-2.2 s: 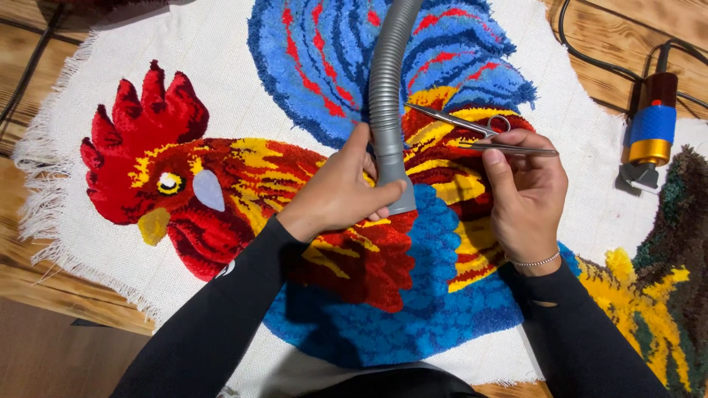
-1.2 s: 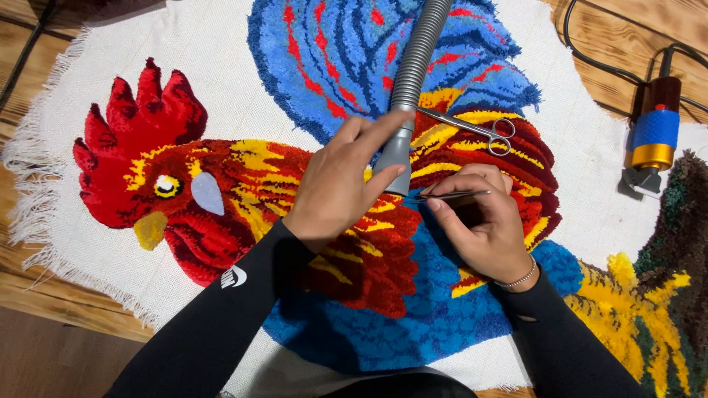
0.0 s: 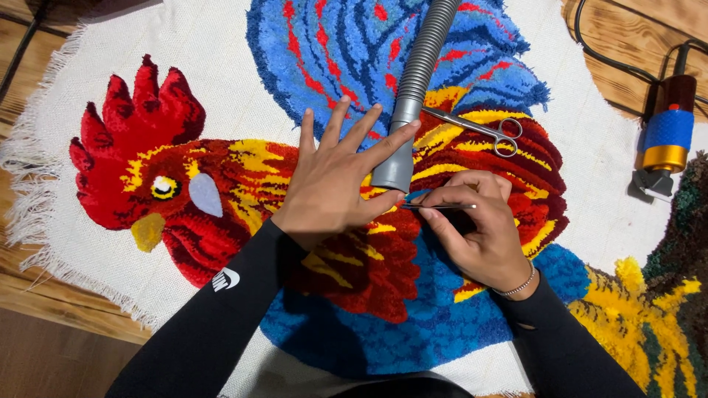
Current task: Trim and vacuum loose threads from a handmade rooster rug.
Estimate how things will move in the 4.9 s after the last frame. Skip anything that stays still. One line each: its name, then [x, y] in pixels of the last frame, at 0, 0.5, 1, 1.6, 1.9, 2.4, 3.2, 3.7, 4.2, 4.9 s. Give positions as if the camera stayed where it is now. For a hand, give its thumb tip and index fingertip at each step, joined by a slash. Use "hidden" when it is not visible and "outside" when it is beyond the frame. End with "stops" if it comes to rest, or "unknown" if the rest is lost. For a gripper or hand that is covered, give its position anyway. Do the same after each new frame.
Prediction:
gray ribbed vacuum hose with nozzle: [414, 88] [414, 88] [414, 88] [414, 88] [414, 88] [411, 93] [422, 85] [390, 88] [355, 86] [334, 76]
metal tweezers: [440, 207] [440, 205] [439, 206] [440, 205] [439, 204] [476, 185] [503, 175] [504, 176] [503, 174] [438, 201]
left hand: [402, 201]/[416, 123] [400, 199]/[416, 124] [400, 199]/[417, 124] [399, 197]/[417, 123] [399, 198]/[417, 124] [400, 201]/[418, 126] [401, 173]/[391, 126] [411, 198]/[389, 163] [417, 191]/[391, 165] [389, 162]/[369, 135]
right hand: [424, 215]/[427, 203] [425, 214]/[428, 203] [424, 215]/[425, 203] [424, 214]/[428, 201] [422, 214]/[425, 201] [456, 191]/[468, 178] [482, 175]/[498, 165] [481, 177]/[498, 165] [481, 176]/[498, 163] [421, 210]/[423, 198]

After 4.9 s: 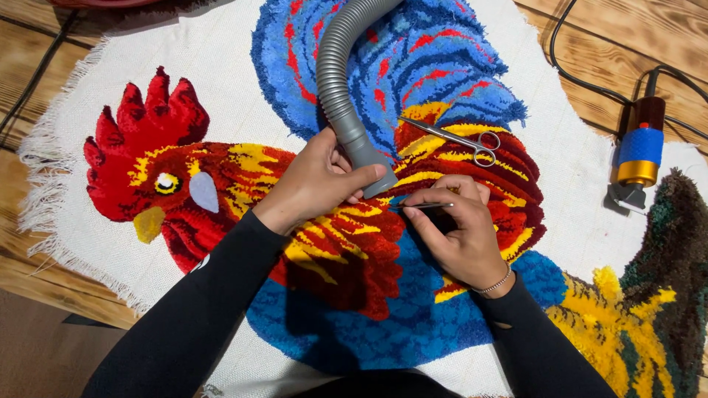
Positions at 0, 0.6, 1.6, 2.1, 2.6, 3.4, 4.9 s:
gray ribbed vacuum hose with nozzle: [334, 94] [352, 97] [355, 98] [355, 99] [356, 99] [342, 109] [353, 92]
metal tweezers: [425, 206] [423, 201] [421, 203] [426, 202] [418, 210] [472, 184] [462, 188]
left hand: [381, 169]/[364, 146] [381, 175]/[375, 155] [381, 174]/[372, 157] [382, 174]/[371, 157] [381, 175]/[368, 158] [395, 196]/[378, 170] [378, 178]/[361, 153]
right hand: [409, 215]/[412, 202] [407, 211]/[409, 199] [405, 212]/[406, 200] [408, 211]/[409, 199] [405, 218]/[405, 206] [456, 185]/[466, 175] [445, 192]/[455, 180]

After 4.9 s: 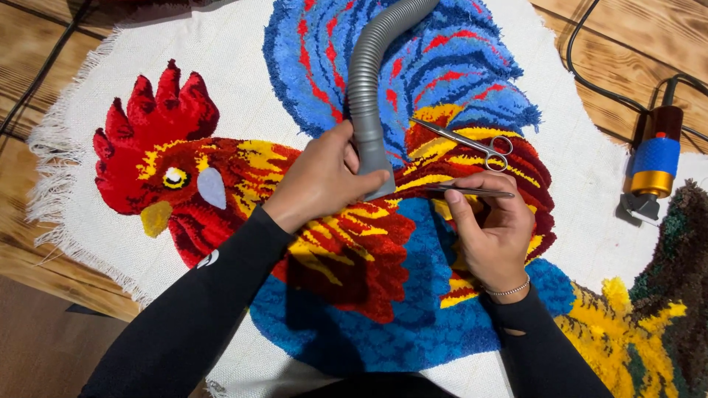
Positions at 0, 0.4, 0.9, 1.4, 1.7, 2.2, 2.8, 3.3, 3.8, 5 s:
gray ribbed vacuum hose with nozzle: [363, 88] [395, 108] [407, 91] [425, 101] stops
metal tweezers: [470, 190] [492, 183] [480, 187] [443, 211] [437, 213] [443, 211] [440, 214] [452, 203] [441, 211] [442, 209]
left hand: [385, 178]/[368, 151] [411, 203]/[396, 179] [401, 163]/[392, 117] [400, 194]/[409, 137] [398, 205]/[408, 139] [398, 209]/[409, 138] [399, 204]/[409, 137] [406, 235]/[408, 137] [409, 241]/[408, 135] [411, 237]/[409, 135]
right hand: [452, 194]/[464, 182] [469, 185]/[484, 175] [458, 192]/[472, 177] [423, 219]/[429, 209] [421, 222]/[425, 210] [426, 217]/[431, 208] [423, 221]/[427, 210] [432, 210]/[439, 201] [424, 218]/[429, 207] [424, 218]/[430, 208]

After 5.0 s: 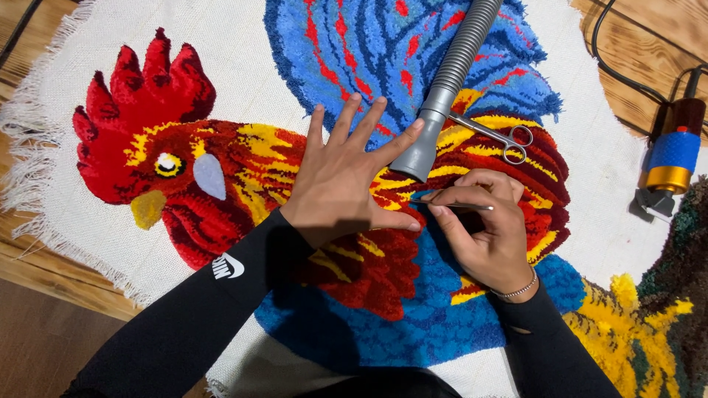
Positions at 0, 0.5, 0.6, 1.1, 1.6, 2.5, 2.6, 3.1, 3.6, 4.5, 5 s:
metal tweezers: [452, 205] [452, 205] [465, 201] [450, 204] [449, 204] [467, 199] [456, 203] [453, 203] [448, 204] [459, 203] [464, 200]
right hand: [433, 213]/[440, 203] [433, 211]/[438, 201] [437, 209]/[445, 198] [430, 213]/[435, 202] [430, 212]/[435, 201] [444, 206]/[452, 195] [436, 207]/[444, 196] [433, 211]/[438, 202] [429, 212]/[435, 201] [437, 207]/[446, 196] [441, 206]/[451, 196]

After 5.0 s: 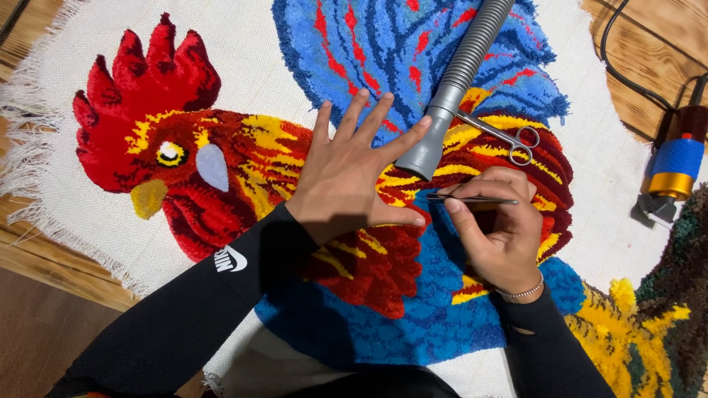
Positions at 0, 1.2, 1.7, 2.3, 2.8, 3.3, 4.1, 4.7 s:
gray ribbed vacuum hose with nozzle: [454, 84] [454, 84] [454, 84] [454, 84] [463, 69] [443, 76] [425, 78] [464, 76]
metal tweezers: [471, 199] [455, 203] [487, 190] [515, 185] [464, 125] [457, 140] [444, 156] [526, 161]
left hand: [421, 230]/[429, 120] [405, 191]/[429, 120] [410, 196]/[430, 119] [403, 199]/[429, 119] [394, 223]/[410, 148] [389, 247]/[393, 125] [390, 248]/[380, 125] [413, 256]/[429, 140]
right hand: [447, 204]/[458, 194] [435, 209]/[439, 200] [466, 192]/[476, 184] [507, 181]/[507, 177] [422, 135]/[453, 138] [420, 161]/[430, 139] [407, 173]/[421, 142] [521, 151]/[492, 164]

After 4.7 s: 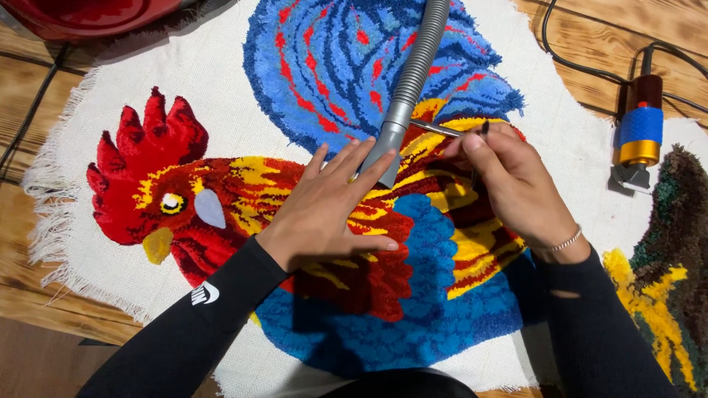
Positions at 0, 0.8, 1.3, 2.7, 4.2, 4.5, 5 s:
metal tweezers: [479, 149] [433, 206] [428, 207] [444, 195] [431, 199] stops
left hand: [396, 253]/[390, 147] [398, 242]/[399, 157] stops
right hand: [470, 140]/[452, 157] [415, 216]/[413, 200] [411, 216]/[409, 202] [425, 203]/[426, 191] [414, 209]/[414, 196] [413, 209]/[412, 196] [416, 204]/[420, 190]

